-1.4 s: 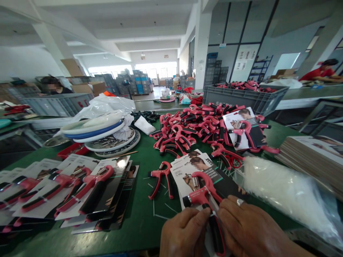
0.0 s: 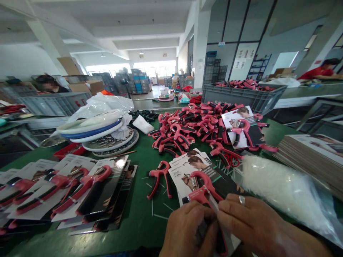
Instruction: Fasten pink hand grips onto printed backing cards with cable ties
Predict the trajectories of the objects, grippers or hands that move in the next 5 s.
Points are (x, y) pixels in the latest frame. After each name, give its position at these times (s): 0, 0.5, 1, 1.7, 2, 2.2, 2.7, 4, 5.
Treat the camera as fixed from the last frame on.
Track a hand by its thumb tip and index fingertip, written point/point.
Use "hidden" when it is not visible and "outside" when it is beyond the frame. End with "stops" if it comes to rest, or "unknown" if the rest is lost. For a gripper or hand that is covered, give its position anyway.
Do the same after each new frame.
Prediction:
pink and black hand grip: (204, 194) (207, 190) (207, 191) (211, 191) (211, 191) (212, 191) (212, 192) (209, 191) (208, 191)
printed backing card: (209, 198) (215, 200) (215, 201) (216, 201) (215, 200) (216, 202) (218, 206) (213, 202) (212, 200)
white cable tie: (214, 207) (234, 215) (229, 218) (217, 219) hidden hidden hidden (197, 211) (195, 211)
left hand: (213, 225)/(218, 222) (233, 242)/(227, 214) (215, 234)/(219, 214) (209, 228)/(219, 212) (211, 224)/(221, 209) (212, 223)/(220, 208) (211, 223)/(220, 210) (195, 221)/(196, 219) (195, 220)/(196, 220)
right hand: (233, 223)/(215, 217) (253, 216)/(245, 212) (253, 223)/(237, 223) (238, 239)/(238, 244) (236, 241)/(235, 241) (237, 247)/(235, 247) (234, 244)/(232, 245) (223, 224)/(205, 224) (214, 221)/(206, 229)

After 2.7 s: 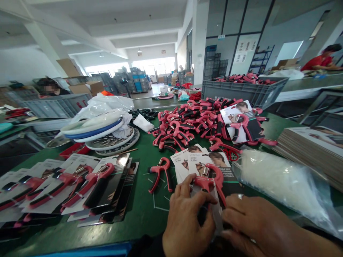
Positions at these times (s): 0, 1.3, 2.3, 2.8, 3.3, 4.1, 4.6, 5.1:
pink and black hand grip: (209, 184) (206, 182) (205, 183) (206, 184) (208, 183) (199, 180) (206, 178) (208, 177)
printed backing card: (214, 196) (209, 193) (208, 191) (209, 192) (213, 196) (207, 193) (211, 195) (212, 193)
red-handled scissors: (229, 152) (229, 152) (229, 152) (229, 152) (229, 152) (227, 154) (237, 155) (241, 168)
left hand: (207, 211)/(216, 200) (192, 210)/(193, 208) (192, 209)/(193, 209) (193, 211)/(195, 209) (200, 206)/(198, 200) (193, 200)/(191, 191) (206, 184)/(209, 182) (203, 184)/(210, 183)
right hand: (228, 230)/(226, 231) (218, 212)/(202, 212) (210, 210)/(203, 217) (212, 217)/(200, 218) (233, 185)/(231, 169) (227, 156)/(229, 153) (239, 154)/(243, 155) unknown

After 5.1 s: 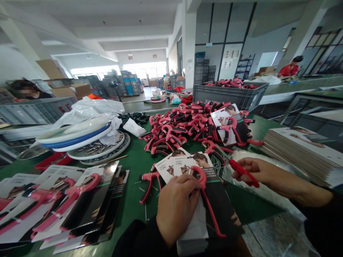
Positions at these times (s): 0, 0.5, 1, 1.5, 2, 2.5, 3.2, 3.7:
pink and black hand grip: (202, 183) (196, 186) (196, 185) (196, 186) (196, 186) (190, 189) stops
printed backing card: (206, 200) (203, 201) (205, 200) (204, 201) (204, 200) (198, 201) (196, 202) (196, 203)
red-handled scissors: (233, 170) (242, 200) (229, 200) (223, 199) (220, 196) (238, 212) (217, 213) (214, 211)
left hand: (197, 190)/(203, 189) (195, 206)/(196, 201) (197, 206)/(200, 205) (197, 205)/(200, 204) (195, 207)/(202, 208) (155, 185)/(156, 189) (184, 220)/(186, 213) (183, 219)/(186, 214)

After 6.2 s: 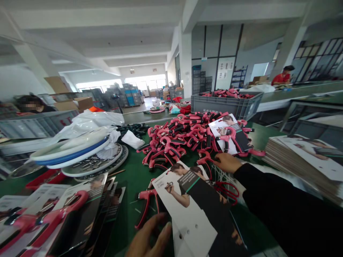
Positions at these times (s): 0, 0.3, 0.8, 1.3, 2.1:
printed backing card: (196, 211) (190, 208) (192, 217) (200, 218) (202, 217)
white cable tie: hidden hidden (225, 171) (231, 166) (235, 209)
right hand: (214, 163)/(215, 160) (226, 170)/(226, 166) (226, 175)/(229, 175) (233, 161)/(234, 166) (237, 203)/(237, 206)

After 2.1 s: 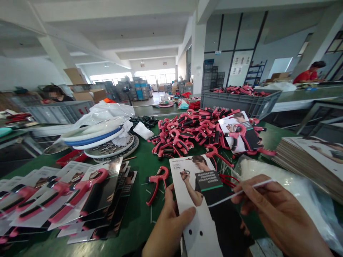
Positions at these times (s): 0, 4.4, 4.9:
printed backing card: (206, 203) (194, 208) (210, 214)
right hand: (243, 186)/(242, 191) (203, 224)/(198, 233) unknown

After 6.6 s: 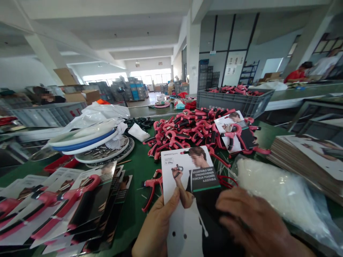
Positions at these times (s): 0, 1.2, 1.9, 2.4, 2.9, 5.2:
printed backing card: (194, 203) (194, 203) (187, 205) (187, 205) (187, 205) (216, 213)
white cable tie: (200, 218) hidden (185, 208) (185, 208) hidden (201, 182)
white cable tie: hidden hidden (195, 227) (186, 235) (194, 222) (234, 224)
left hand: (181, 188)/(186, 196) (175, 214)/(173, 195) (176, 191)/(178, 199) (169, 194)/(174, 201) (167, 199)/(170, 197) outside/(210, 221)
right hand: (227, 208)/(220, 204) (258, 154)/(258, 158) (211, 256)/(214, 255) unknown

